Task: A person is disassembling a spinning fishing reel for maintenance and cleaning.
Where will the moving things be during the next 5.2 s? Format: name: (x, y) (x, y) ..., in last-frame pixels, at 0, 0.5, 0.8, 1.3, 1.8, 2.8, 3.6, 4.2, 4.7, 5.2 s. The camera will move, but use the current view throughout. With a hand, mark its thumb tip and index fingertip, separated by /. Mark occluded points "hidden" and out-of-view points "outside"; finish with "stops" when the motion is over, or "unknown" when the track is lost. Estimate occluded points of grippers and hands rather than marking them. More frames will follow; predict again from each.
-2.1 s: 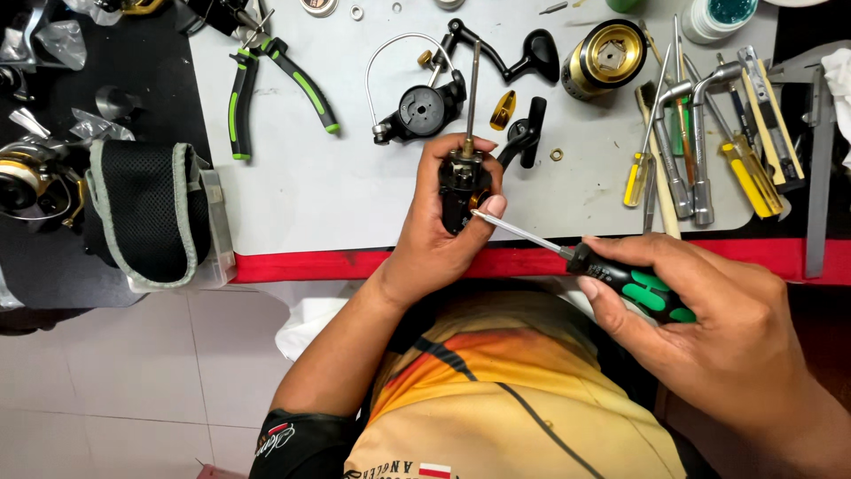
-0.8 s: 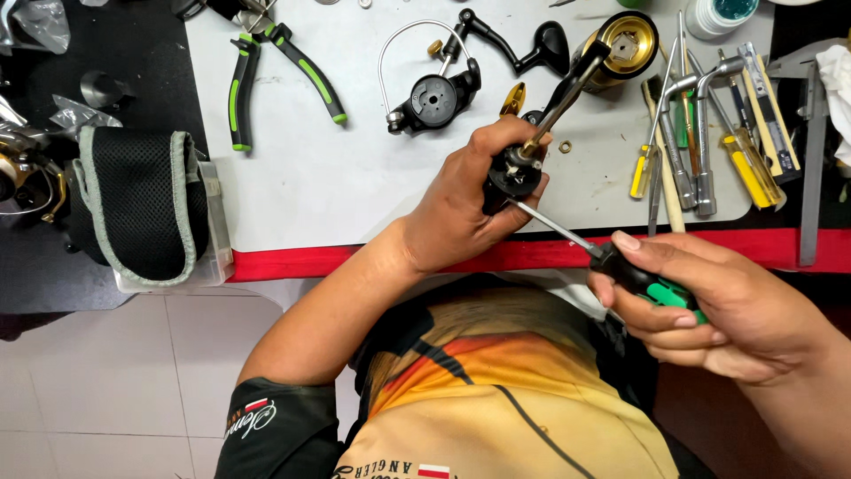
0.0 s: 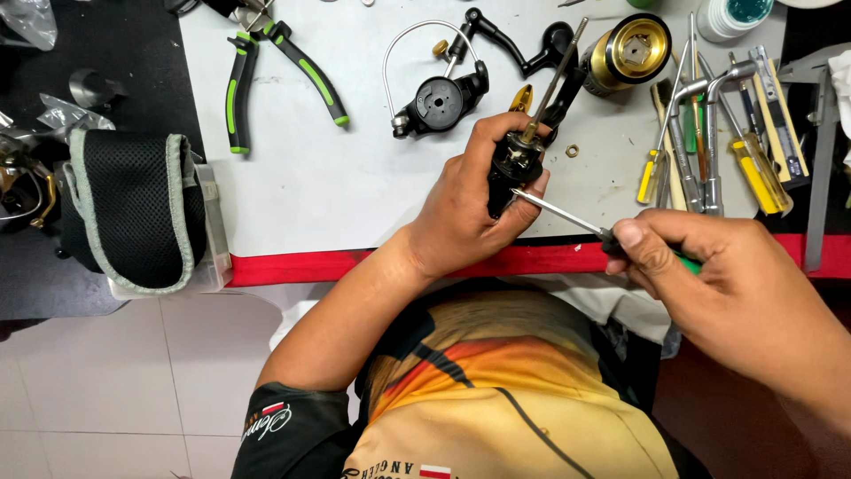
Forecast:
black fishing reel body with shaft: (516, 165) (519, 166) (508, 160) (502, 152) (506, 154) (496, 154) (490, 151) (487, 148) (490, 147) (496, 150)
green and black screwdriver: (614, 241) (628, 237) (622, 228) (622, 219) (623, 223) (618, 221) (615, 222) (617, 210) (620, 212) (573, 207)
left hand: (544, 182)/(527, 124) (545, 187)/(532, 126) (535, 176)/(522, 122) (531, 173)/(516, 116) (532, 172)/(518, 115) (525, 172)/(506, 116) (520, 168)/(501, 113) (517, 166)/(497, 114) (523, 165)/(501, 110) (531, 179)/(504, 111)
right hand: (621, 236)/(632, 277) (612, 255)/(645, 226) (596, 242)/(642, 228) (596, 231)/(639, 214) (589, 237)/(649, 209) (609, 222)/(641, 207) (613, 235)/(638, 205) (599, 232)/(648, 190) (613, 224)/(653, 196) (521, 193)/(533, 175)

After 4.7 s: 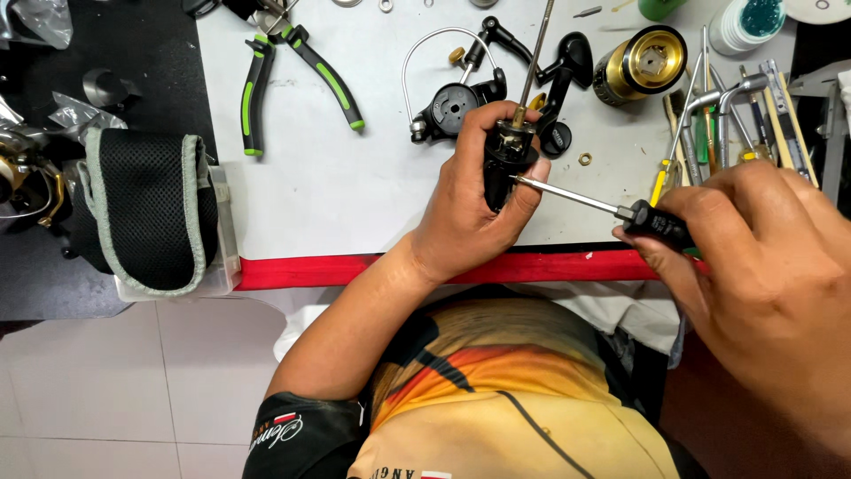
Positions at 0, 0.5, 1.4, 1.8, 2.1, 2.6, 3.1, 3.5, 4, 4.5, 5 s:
black fishing reel body with shaft: (509, 152) (516, 155) (479, 113) (471, 113) (490, 115) (507, 139) (508, 142) (513, 145) (509, 150) (518, 156) (521, 144)
green and black screwdriver: (638, 218) (594, 213) (605, 193) (577, 174) (646, 198) (604, 219) (605, 220) (609, 225) (601, 232) (605, 241) (612, 213)
small reel screw: hidden (521, 177) (557, 175) (537, 156) (537, 156) hidden hidden hidden hidden hidden hidden
left hand: (543, 170)/(521, 116) (551, 184)/(525, 117) (489, 137)/(474, 79) (475, 127)/(457, 93) (506, 133)/(481, 93) (540, 151)/(531, 89) (539, 150)/(527, 92) (545, 154)/(545, 97) (539, 158)/(540, 116) (542, 168)/(551, 132) (547, 150)/(550, 95)
right hand: (631, 230)/(672, 203) (541, 198)/(554, 180) (561, 188)/(568, 186) (538, 171)/(549, 169) (623, 217)/(663, 192) (608, 242)/(620, 216) (609, 243)/(621, 217) (629, 230)/(587, 257) (625, 233)/(605, 268) (622, 242)/(599, 284) (619, 214)/(616, 231)

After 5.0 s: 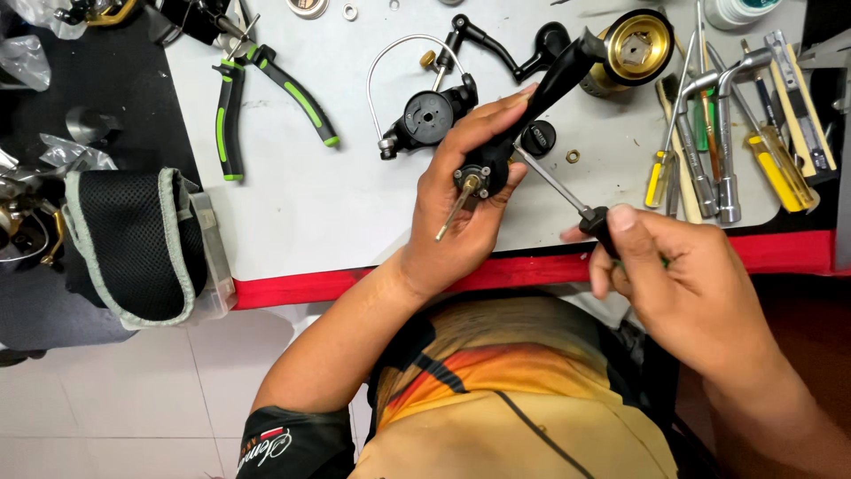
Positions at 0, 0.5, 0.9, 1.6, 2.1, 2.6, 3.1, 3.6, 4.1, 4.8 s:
green and black screwdriver: (597, 222) (604, 214) (601, 210) (601, 207) (603, 202) (601, 202) (601, 205) (604, 201) (604, 194) (602, 192)
left hand: (517, 166)/(515, 109) (518, 166)/(515, 109) (518, 165)/(512, 107) (513, 162)/(505, 103) (513, 162)/(502, 103) (510, 162)/(502, 103) (509, 162)/(501, 102) stops
right hand: (602, 224)/(603, 240) (588, 221)/(623, 215) (569, 217)/(626, 207) (572, 209)/(624, 214) (573, 206)/(626, 209) (567, 209)/(622, 213) (563, 212)/(629, 203) (572, 214)/(622, 200) (586, 210)/(624, 195) (582, 211)/(629, 184)

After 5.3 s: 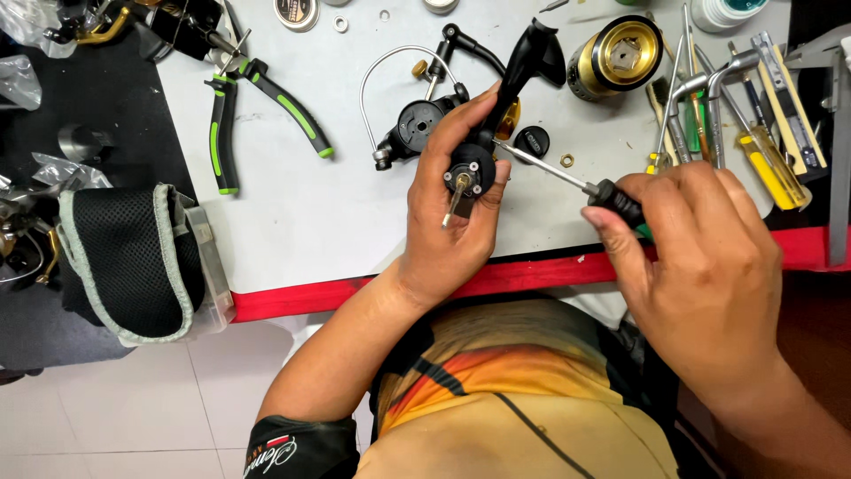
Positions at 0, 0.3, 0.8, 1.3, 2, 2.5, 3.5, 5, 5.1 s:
black fishing reel body with shaft: (472, 161) (476, 160) (472, 159) (479, 160) (470, 154) (460, 155) (467, 171) (480, 177) (479, 175)
green and black screwdriver: (602, 194) (607, 191) (600, 197) (606, 198) (608, 190) (596, 219) (586, 230) (584, 232) (587, 221)
left hand: (502, 164)/(487, 104) (503, 164)/(489, 104) (503, 165)/(486, 103) (506, 167)/(488, 105) (440, 152)/(466, 82) (461, 169)/(455, 74) (487, 190)/(490, 123) (504, 189)/(508, 130) (503, 185)/(507, 128)
right hand: (592, 210)/(626, 195) (587, 213)/(634, 181) (600, 209)/(630, 193) (605, 209)/(638, 190) (599, 215)/(607, 171) (605, 250)/(621, 214) (609, 237)/(569, 260) (599, 208)/(562, 269) (586, 223)/(580, 252)

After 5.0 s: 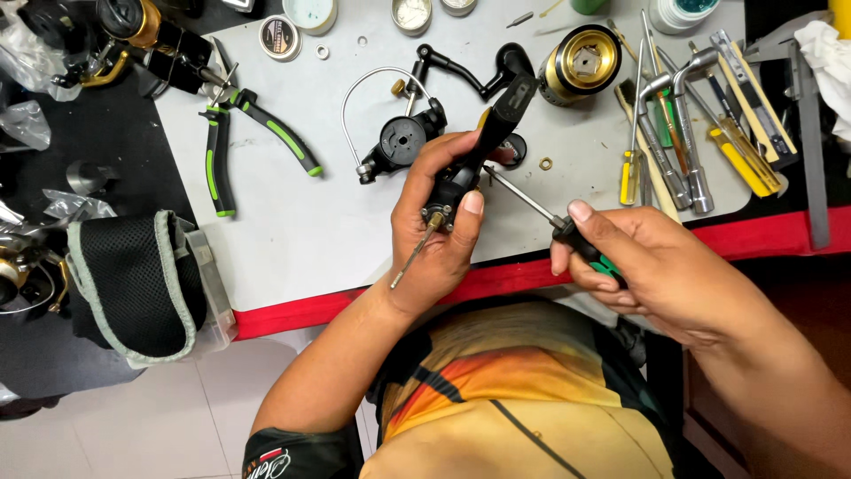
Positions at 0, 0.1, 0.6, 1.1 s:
green and black screwdriver: (565, 230) (567, 219) (569, 213) (571, 208)
right hand: (577, 207)/(547, 267) (565, 222)/(564, 250) (559, 225)/(589, 213) (551, 218)/(596, 226)

